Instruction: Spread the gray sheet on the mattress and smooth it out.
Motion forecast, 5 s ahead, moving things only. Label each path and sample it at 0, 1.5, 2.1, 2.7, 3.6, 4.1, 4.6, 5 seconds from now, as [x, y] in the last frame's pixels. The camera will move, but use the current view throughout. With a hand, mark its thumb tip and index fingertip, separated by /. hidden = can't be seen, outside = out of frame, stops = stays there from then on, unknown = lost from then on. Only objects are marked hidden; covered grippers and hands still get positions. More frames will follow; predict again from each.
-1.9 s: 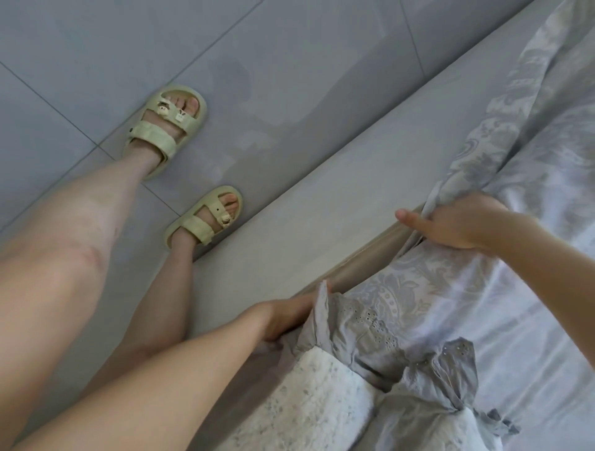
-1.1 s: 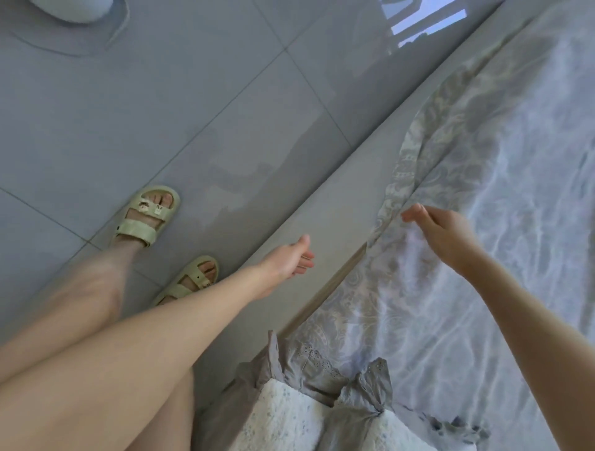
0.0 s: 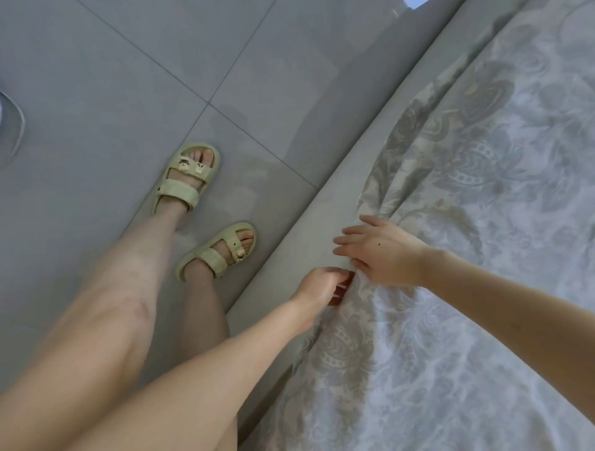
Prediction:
gray floral bed sheet: [465, 270] [492, 311] [501, 319] outside outside outside outside outside
left hand: [348, 274]/[360, 284] [394, 289]/[406, 318] [345, 318]/[356, 345] [415, 178]/[430, 213] [488, 111]/[499, 147] [541, 115]/[565, 151] outside outside
right hand: [347, 255]/[329, 248] [405, 229]/[442, 229] [400, 221]/[436, 220] [517, 110]/[508, 138] [537, 52]/[507, 106] [576, 91]/outside [584, 52]/[546, 56] outside

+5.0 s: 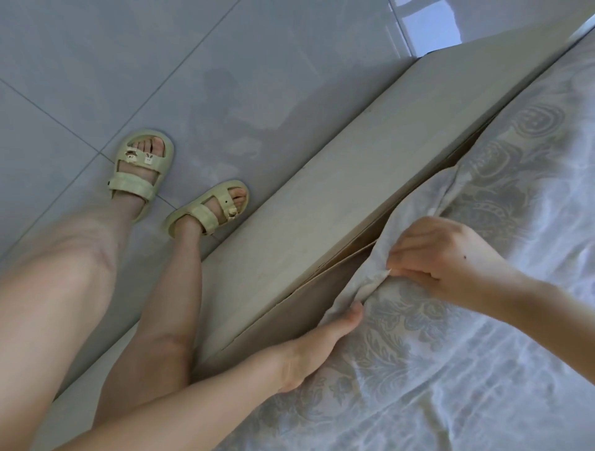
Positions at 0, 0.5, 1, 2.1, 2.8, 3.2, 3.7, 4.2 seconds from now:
gray floral bed sheet: [465, 335] [449, 314] [447, 316] [450, 294] [477, 233] [482, 237] [523, 268] [508, 263]
left hand: [366, 300]/[371, 313] [354, 275]/[365, 308] [372, 180]/[381, 189] [368, 176]/[375, 213] [475, 97]/[478, 114] [469, 110]/[468, 107] [555, 114]/[560, 114] [530, 87]/[511, 134]
right hand: [394, 261]/[394, 269] [381, 229]/[414, 219] [387, 213]/[420, 231] [456, 131]/[439, 139] outside/[593, 35] [556, 42]/[566, 57] outside outside

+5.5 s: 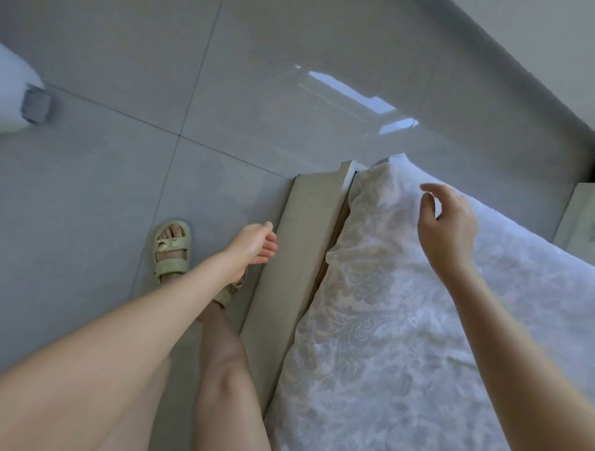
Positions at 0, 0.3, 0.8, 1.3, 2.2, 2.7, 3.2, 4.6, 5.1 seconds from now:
gray floral bed sheet: [418, 325] [418, 325] [427, 306] [423, 320] [466, 383] [468, 382] [453, 355] [477, 372] [518, 397]
left hand: [269, 222]/[276, 239] [328, 177]/[327, 193] [426, 161]/[407, 179] [413, 179]/[388, 197] [548, 214]/[541, 212] [542, 246]/[529, 239] [538, 245]/[538, 239] [546, 238]/[539, 236] outside
right hand: [428, 197]/[419, 188] [465, 212]/[458, 202] [437, 181]/[422, 193] [434, 179]/[431, 203] [485, 234]/[471, 243] [516, 267]/[516, 255] [489, 222]/[474, 214] [479, 205]/[489, 199] outside

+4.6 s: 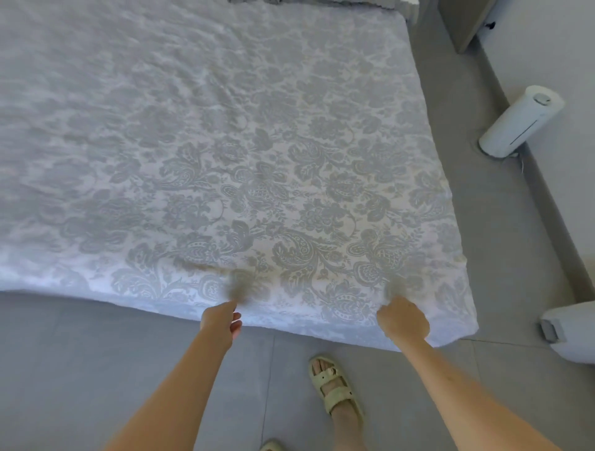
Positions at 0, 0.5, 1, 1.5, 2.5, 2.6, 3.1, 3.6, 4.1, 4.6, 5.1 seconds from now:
gray floral bed sheet: [242, 167] [126, 120] [87, 133] [31, 147] outside outside outside outside outside outside outside
left hand: [235, 305]/[236, 308] [87, 277]/[89, 281] [17, 268]/[30, 277] [4, 284]/outside outside outside outside outside outside outside outside
right hand: [388, 310]/[386, 318] [154, 224]/[172, 225] [93, 274]/[119, 260] [106, 257]/[85, 265] outside outside outside outside outside outside outside

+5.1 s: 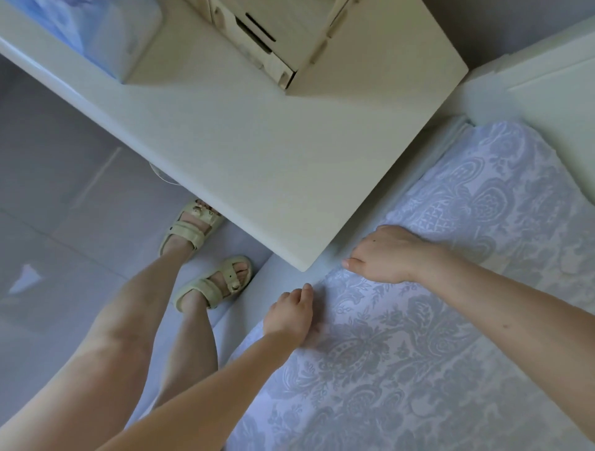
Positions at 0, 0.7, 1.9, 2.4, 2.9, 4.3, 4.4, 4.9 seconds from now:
gray floral bed sheet: [437, 325] [436, 307] [450, 294] [454, 287] [462, 276] [405, 381] [380, 403] outside
left hand: [301, 283]/[307, 292] [310, 282]/[318, 292] [325, 270]/[332, 296] [401, 200]/[402, 220] [442, 116]/[469, 145] [215, 345]/[223, 362] [186, 376]/[188, 394] outside
right hand: [338, 255]/[364, 268] [319, 262]/[340, 261] [359, 215]/[383, 226] [430, 167]/[430, 184] [460, 137]/[453, 147] [257, 382]/[271, 381] [237, 400]/[256, 411] [197, 428]/[226, 427]

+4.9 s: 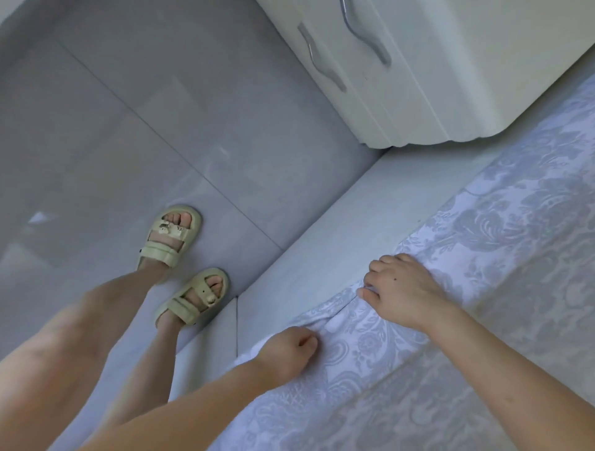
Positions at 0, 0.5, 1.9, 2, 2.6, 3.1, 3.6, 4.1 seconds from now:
gray floral bed sheet: [456, 325] [458, 361] [415, 407] [395, 418] outside outside outside outside
left hand: [312, 334]/[313, 348] [358, 330]/[362, 339] [239, 343]/[253, 359] [222, 360]/[235, 379] outside outside outside outside
right hand: [358, 284]/[375, 293] [360, 312]/[390, 326] [323, 309]/[358, 314] [314, 322]/[340, 332] [206, 422]/[231, 418] outside/[227, 433] outside [200, 418]/[243, 407]

